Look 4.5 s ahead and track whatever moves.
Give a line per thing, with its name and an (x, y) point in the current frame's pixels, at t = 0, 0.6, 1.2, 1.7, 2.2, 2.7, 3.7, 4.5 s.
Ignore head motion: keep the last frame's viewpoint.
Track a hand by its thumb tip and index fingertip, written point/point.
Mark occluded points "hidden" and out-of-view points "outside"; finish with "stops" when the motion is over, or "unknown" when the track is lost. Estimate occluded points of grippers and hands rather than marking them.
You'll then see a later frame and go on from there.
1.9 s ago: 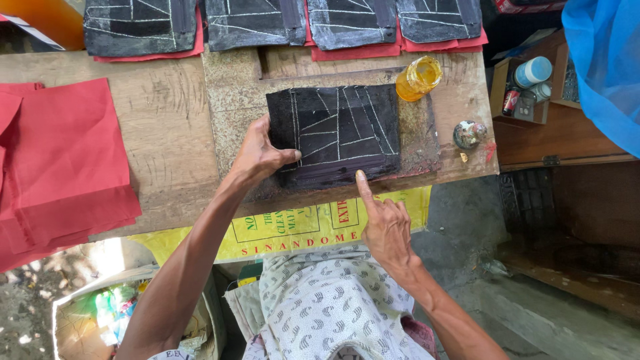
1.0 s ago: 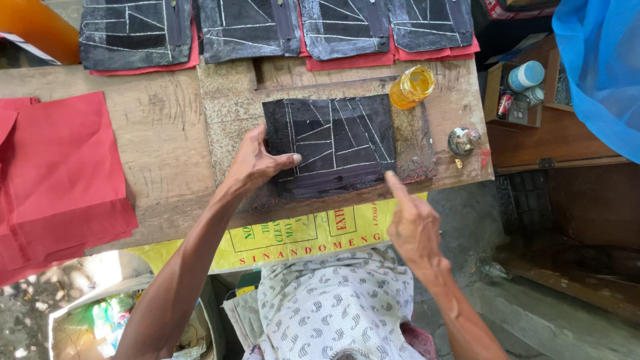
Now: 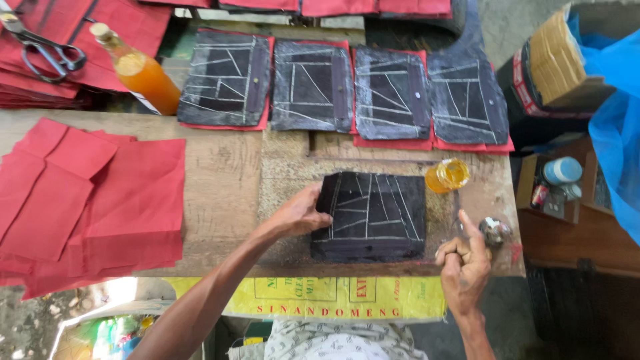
black patchwork leather panel: (370, 217) (355, 204) outside outside outside outside hidden hidden
red fabric lining piece: (137, 203) (137, 203) (137, 203) (137, 203) (137, 203) (160, 181) (362, 189) (368, 195)
left hand: (332, 222)/(334, 191) (320, 187)/(323, 179) outside outside (292, 109)/(293, 116) (181, 200)/(169, 197) (323, 192)/(312, 172) (258, 176)/(257, 181)
right hand: (454, 256)/(462, 214) (452, 240)/(479, 205) (417, 231)/(431, 209) (410, 238)/(431, 212) (438, 221)/(450, 193) (427, 212)/(437, 183) (408, 202)/(443, 171) (421, 199)/(445, 175)

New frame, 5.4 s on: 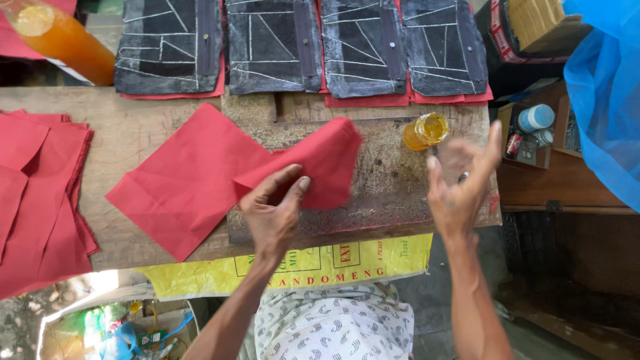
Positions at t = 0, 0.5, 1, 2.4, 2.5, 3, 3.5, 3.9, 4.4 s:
red fabric lining piece: (310, 165) (336, 164) (416, 167) (389, 167) stops
small glass jar of yellow glue: (425, 132) (471, 152) (464, 156) stops
left hand: (308, 182)/(298, 166) (346, 189)/(343, 136) (386, 193)/(394, 138) (362, 194)/(376, 134) (359, 194)/(374, 135) (368, 188)/(374, 132) (372, 144)/(369, 118) (370, 126)/(385, 115) (374, 126)/(387, 115)
right hand: (423, 160)/(490, 123) (459, 164)/(520, 107) (489, 175)/(476, 152) (416, 261)/(423, 216) (414, 260)/(422, 214) (394, 258)/(398, 215) (389, 257)/(391, 216) (397, 263)/(400, 216) (423, 257)/(415, 208)

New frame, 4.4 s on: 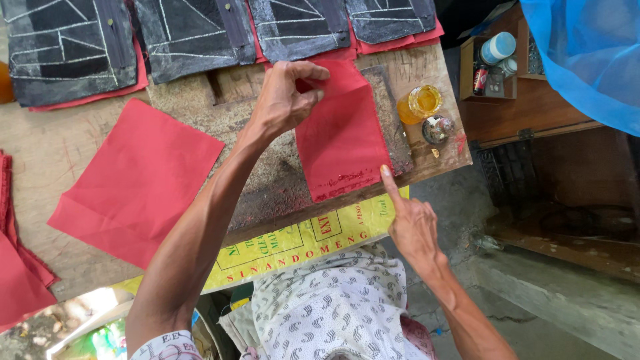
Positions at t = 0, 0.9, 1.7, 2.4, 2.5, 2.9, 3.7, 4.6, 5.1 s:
red fabric lining piece: (342, 130) (339, 130) (340, 129) (342, 126) (339, 126) (369, 83) (332, 64) (334, 146) (333, 147)
left hand: (316, 92)/(327, 76) (316, 91)/(327, 77) (320, 91)/(329, 73) (311, 77)/(340, 72) (293, 87)/(316, 94) (375, 110)/(378, 46) (376, 95)/(347, 35) (302, 181)/(285, 131) (299, 183)/(283, 132)
right hand: (397, 216)/(378, 169) (400, 214)/(366, 174) (340, 234)/(315, 189) (345, 239)/(321, 191) (346, 233)/(329, 187) (411, 191)/(435, 156) (343, 215)/(288, 222) (397, 159)/(453, 124) (459, 138)/(487, 101)

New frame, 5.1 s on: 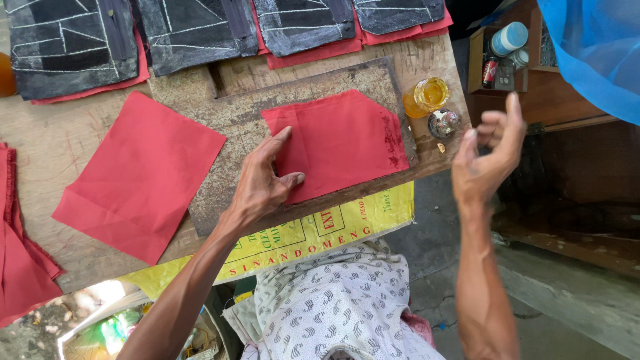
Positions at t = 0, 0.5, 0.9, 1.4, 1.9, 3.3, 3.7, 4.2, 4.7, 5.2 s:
left hand: (303, 179)/(287, 127) (303, 180)/(284, 128) (298, 171)/(284, 129) (295, 180)/(284, 122) (292, 177)/(282, 124) (288, 139)/(256, 88) (290, 137)/(260, 87) (295, 135)/(265, 85) (308, 131)/(307, 120) (302, 117)/(319, 115)
right hand: (466, 136)/(497, 99) (452, 122)/(429, 101) (468, 118)/(444, 98) (406, 211)/(399, 163) (370, 218)/(372, 169) (328, 232)/(294, 188) (336, 233)/(300, 197) (370, 221)/(345, 174) (412, 209)/(390, 162) (323, 231)/(304, 186)

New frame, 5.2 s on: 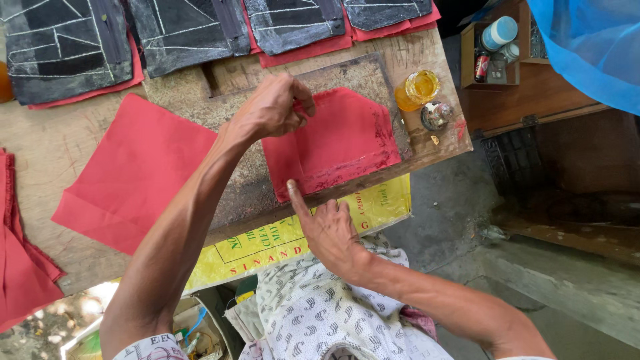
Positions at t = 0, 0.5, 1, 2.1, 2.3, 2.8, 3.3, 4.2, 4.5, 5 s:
red fabric lining piece: (332, 143) (331, 105) (364, 100) (336, 117) stops
left hand: (292, 116)/(309, 114) (317, 105)/(334, 79) (351, 133)/(316, 67) (323, 174)/(300, 115) (322, 176)/(297, 115) (313, 169)/(299, 116) (312, 174)/(299, 116) (307, 147)/(290, 104) (307, 138)/(279, 94) (316, 101)/(259, 59)
right hand: (318, 229)/(297, 185) (363, 237)/(356, 189) (450, 144)/(417, 121) (454, 113)/(438, 79) (447, 115)/(422, 88) (461, 108)/(435, 87) (447, 163)/(431, 141) (366, 209)/(359, 162) (375, 213)/(371, 167) (387, 199)/(380, 155)

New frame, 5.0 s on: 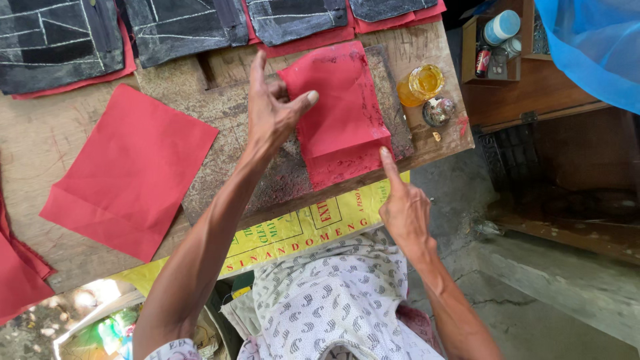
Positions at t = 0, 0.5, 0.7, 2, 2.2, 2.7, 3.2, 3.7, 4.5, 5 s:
red fabric lining piece: (338, 114) (345, 109) (340, 117) (323, 126) (341, 127) (338, 133) (340, 133) (335, 135) stops
left hand: (317, 98)/(259, 53) (312, 63)/(318, 16) (312, 70)/(336, 59) (297, 165)/(288, 120) (306, 162)/(290, 109) (304, 172)/(278, 112) (303, 173)/(275, 114) (299, 175)/(273, 116) stops
right hand: (388, 198)/(383, 154) (347, 219)/(320, 177) (355, 218)/(333, 184) (392, 145)/(439, 105) (411, 148)/(469, 111) (405, 157)/(456, 120) (445, 152)/(489, 120) (454, 117)/(435, 87) (459, 113)/(443, 84) (523, 122)/(531, 102)

